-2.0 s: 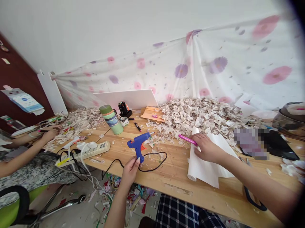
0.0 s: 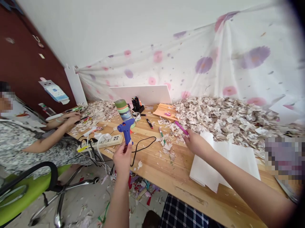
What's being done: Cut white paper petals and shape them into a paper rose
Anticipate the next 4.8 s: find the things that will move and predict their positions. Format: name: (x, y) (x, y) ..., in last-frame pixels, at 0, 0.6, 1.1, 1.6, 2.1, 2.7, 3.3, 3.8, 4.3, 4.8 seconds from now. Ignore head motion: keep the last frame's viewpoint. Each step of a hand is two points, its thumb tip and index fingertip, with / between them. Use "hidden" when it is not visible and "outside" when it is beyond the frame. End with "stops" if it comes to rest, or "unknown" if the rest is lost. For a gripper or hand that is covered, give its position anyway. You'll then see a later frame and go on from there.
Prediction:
blue hot glue gun: (126, 128) (156, 126) (144, 130) (136, 132) (130, 133) (133, 133) stops
pink pen: (182, 129) (163, 130) (154, 139) (165, 174) (196, 169) (213, 183) (210, 185) (256, 180) (275, 171) outside
left hand: (131, 142)/(130, 142) (151, 144)/(151, 141) (140, 144)/(141, 142) unknown
right hand: (183, 136)/(184, 137) (148, 136)/(154, 138) (144, 154)/(148, 146) (161, 192)/(158, 190) (182, 180)/(188, 184) (203, 192)/(212, 201) (203, 193)/(213, 199) (248, 182)/(246, 190) (248, 174)/(253, 171) (265, 173)/(267, 169)

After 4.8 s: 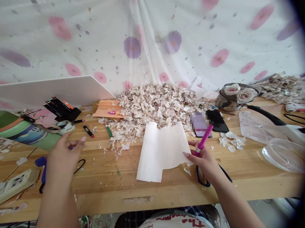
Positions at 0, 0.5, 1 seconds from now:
pink pen: (204, 139) (203, 142) (186, 145)
partly rolled white paper sheet: (162, 149) (159, 151) (160, 158)
left hand: (87, 141)/(74, 134) (134, 149)/(131, 145) (148, 160)/(144, 153)
right hand: (185, 150)/(188, 143) (186, 150)/(189, 148) (180, 158)/(182, 151)

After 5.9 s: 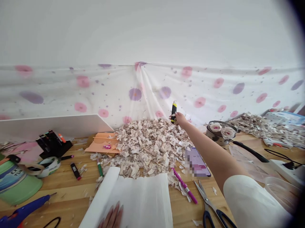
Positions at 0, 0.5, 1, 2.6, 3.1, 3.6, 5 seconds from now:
yellow and black utility knife: (174, 112) (161, 115) (155, 109) outside outside outside outside
right hand: (171, 115)/(171, 115) (156, 110)/(156, 110) (151, 104)/(151, 104) outside outside outside outside

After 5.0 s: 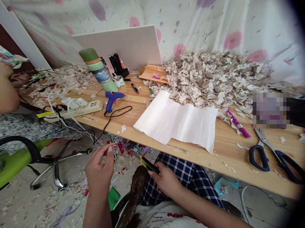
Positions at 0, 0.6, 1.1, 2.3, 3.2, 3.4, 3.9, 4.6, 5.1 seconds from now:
yellow and black utility knife: (148, 165) (150, 160) (194, 166) (201, 139) (218, 139) (217, 139) (192, 132) (194, 133) (194, 134)
left hand: (111, 148)/(113, 144) (103, 150)/(105, 147) (132, 140)/(134, 136) (164, 127)/(167, 120) (164, 127)/(166, 119) stops
right hand: (151, 170)/(152, 168) (152, 161)/(152, 163) (203, 177)/(197, 181) (205, 146)/(197, 137) (218, 145)/(216, 135) (216, 145)/(210, 135) (194, 137)/(186, 129) (194, 139)/(186, 132) (195, 140)/(188, 133)

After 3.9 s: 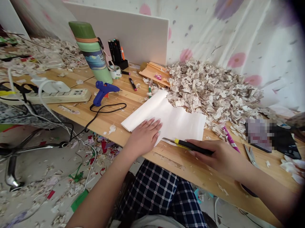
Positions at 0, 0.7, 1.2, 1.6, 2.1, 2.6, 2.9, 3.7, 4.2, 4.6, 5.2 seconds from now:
partly rolled white paper sheet: (166, 121) (166, 121) (166, 121) (166, 121) (165, 122) (163, 123) (165, 125) (174, 133) (169, 134) (166, 133) (161, 131)
yellow and black utility knife: (191, 146) (192, 148) (192, 148) (213, 131) (225, 143) (222, 143) (214, 144) (239, 165) (272, 180) (268, 183) (287, 198)
left hand: (159, 133)/(162, 125) (159, 133)/(161, 124) (159, 133)/(161, 124) (157, 134)/(161, 125) (164, 139)/(167, 129) (187, 150)/(190, 143) (192, 157)/(193, 156) (204, 185)/(207, 159) (199, 185)/(203, 162) (201, 180)/(201, 162) (209, 159)/(213, 145)
right hand: (193, 152)/(184, 141) (192, 155)/(183, 144) (193, 156)/(185, 145) (209, 138)/(213, 145) (209, 140)/(204, 137) (206, 141)/(201, 136) (201, 140)/(199, 136) (217, 162)/(223, 161) (244, 171)/(247, 174) (251, 172)/(239, 165) (279, 179)/(265, 184)

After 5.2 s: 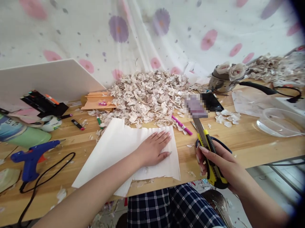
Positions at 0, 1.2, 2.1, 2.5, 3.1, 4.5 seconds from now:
yellow and black utility knife: (210, 156) (172, 139) (168, 137) (168, 137) (169, 138) (205, 130)
left hand: (171, 153)/(171, 138) (165, 144)/(169, 133) stops
right hand: (199, 146)/(200, 152) (174, 152)/(175, 134) (170, 150)/(172, 134) (169, 152)/(170, 135) (171, 160)/(172, 139) (202, 137)/(206, 126)

